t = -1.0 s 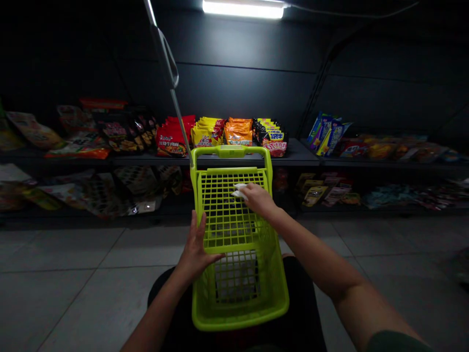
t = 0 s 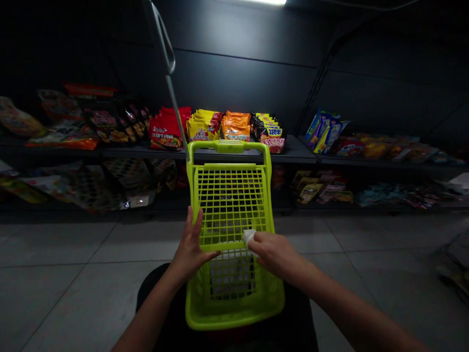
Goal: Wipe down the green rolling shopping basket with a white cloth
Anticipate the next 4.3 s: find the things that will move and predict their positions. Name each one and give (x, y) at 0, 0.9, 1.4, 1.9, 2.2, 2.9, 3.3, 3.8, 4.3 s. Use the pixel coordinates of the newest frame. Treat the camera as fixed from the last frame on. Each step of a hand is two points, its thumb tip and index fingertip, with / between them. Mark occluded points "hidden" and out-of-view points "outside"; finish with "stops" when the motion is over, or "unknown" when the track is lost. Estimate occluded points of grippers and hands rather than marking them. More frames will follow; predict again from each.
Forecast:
white cloth: (249, 237) (256, 236) (253, 185) (250, 178) (210, 180) (199, 190) (254, 184) (214, 200) (199, 205)
left hand: (217, 249)/(201, 211) (218, 254)/(200, 216) (217, 254)/(198, 216) (222, 252)/(200, 215) (219, 250)/(196, 214) (220, 250)/(192, 214) stops
right hand: (259, 248)/(253, 246) (266, 238)/(258, 237) (259, 194)/(255, 191) (251, 191)/(248, 182) (207, 188)/(198, 182) (207, 192)/(200, 187) (260, 190)/(252, 188) (224, 207)/(216, 204) (204, 214)/(201, 212)

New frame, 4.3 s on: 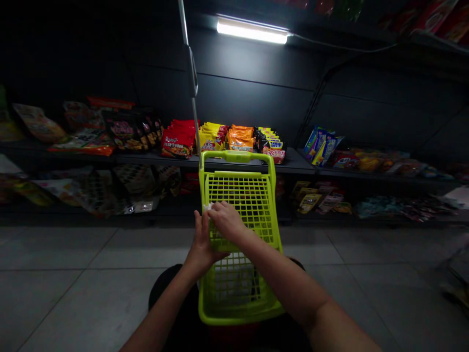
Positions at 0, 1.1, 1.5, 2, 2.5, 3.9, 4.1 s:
white cloth: (210, 208) (248, 211) (246, 219) (213, 229) (220, 233) (233, 176) (253, 178)
left hand: (228, 251)/(203, 215) (228, 251)/(203, 216) (227, 252)/(201, 215) (227, 250)/(198, 216) (226, 250)/(199, 217) (207, 238)/(199, 213) (202, 236)/(202, 210)
right hand: (213, 217)/(210, 215) (250, 220)/(245, 216) (253, 225)/(247, 219) (220, 237)/(214, 233) (227, 242)/(221, 237) (240, 179)/(232, 172) (264, 180)/(257, 175)

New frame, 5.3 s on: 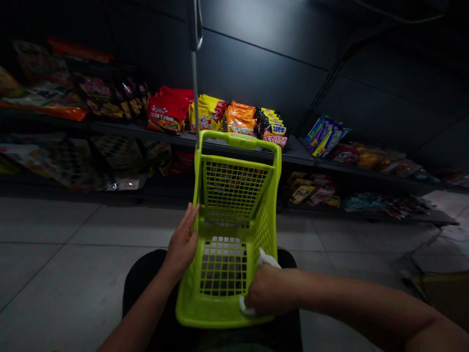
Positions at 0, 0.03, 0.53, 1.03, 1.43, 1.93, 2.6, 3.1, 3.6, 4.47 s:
green rolling shopping basket: (231, 233) (230, 233) (220, 231) (221, 227) (222, 224) (224, 219) (212, 204) (216, 203) (209, 202) (213, 201)
white cloth: (262, 274) (263, 272) (259, 193) (263, 201) (259, 236) (260, 194) (230, 242) (212, 299) (223, 286) (223, 269)
left hand: (194, 229)/(198, 205) (194, 229)/(198, 206) (181, 224)/(188, 203) unknown
right hand: (258, 297)/(254, 298) (259, 295)/(254, 297) (264, 203)/(256, 196) (271, 209)/(267, 199) (261, 245)/(262, 237) (259, 195)/(258, 191) (235, 246)/(236, 239) (217, 301)/(214, 299) (228, 282)/(225, 275) (228, 266)/(228, 260)

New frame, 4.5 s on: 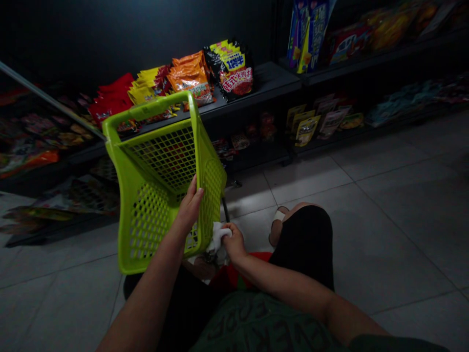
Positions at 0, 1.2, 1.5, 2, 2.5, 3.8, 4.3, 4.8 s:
green rolling shopping basket: (167, 184) (176, 185) (176, 185) (177, 184) (181, 184) (186, 187) (186, 187) (190, 190)
white cloth: (218, 238) (220, 235) (214, 241) (222, 225) (230, 216) (235, 197) (238, 198) (242, 195)
left hand: (202, 188)/(197, 174) (207, 196)/(204, 180) (207, 196)/(204, 180) (209, 195)/(205, 179) (210, 198)/(207, 181) (216, 204)/(213, 187) (216, 206)/(213, 188) (216, 212)/(214, 193)
right hand: (223, 234)/(222, 229) (220, 249)/(215, 242) (217, 255)/(212, 247) (221, 237)/(219, 232) (225, 225)/(224, 219) (231, 207)/(231, 201) (236, 204)/(235, 199) (240, 200)/(241, 195)

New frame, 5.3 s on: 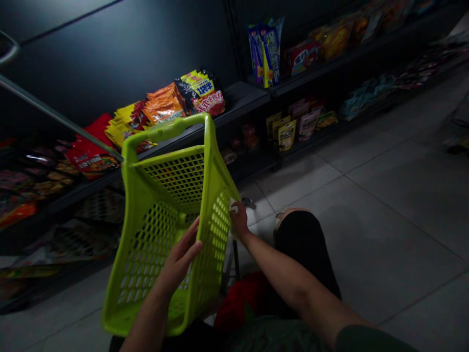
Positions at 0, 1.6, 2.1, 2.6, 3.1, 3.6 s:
green rolling shopping basket: (171, 223) (170, 221) (167, 225) (166, 232) (166, 238) (168, 239)
white cloth: (234, 206) (223, 290) (219, 302) (222, 242) (224, 183) (206, 218)
left hand: (201, 240)/(199, 218) (201, 243)/(198, 219) (201, 244)/(199, 218) (196, 252)/(195, 225) (196, 254)/(198, 228) (191, 259)/(195, 234)
right hand: (233, 211)/(231, 205) (222, 279)/(221, 264) (219, 287)/(215, 279) unknown

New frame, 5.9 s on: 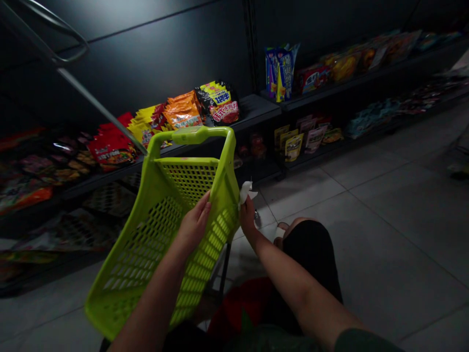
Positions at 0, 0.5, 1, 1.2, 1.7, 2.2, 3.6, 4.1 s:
green rolling shopping basket: (176, 232) (174, 235) (169, 237) (172, 234) (180, 227) (181, 225) (171, 218) (173, 217)
white cloth: (247, 193) (244, 190) (239, 187) (237, 185) (273, 135) (264, 135) (227, 247) (195, 278)
left hand: (210, 203)/(211, 193) (211, 203)/(211, 193) (214, 205)/(216, 194) (218, 208)/(222, 195) (225, 224)/(232, 208) (209, 227)/(217, 213) (189, 231)/(198, 222) (194, 231)/(203, 221)

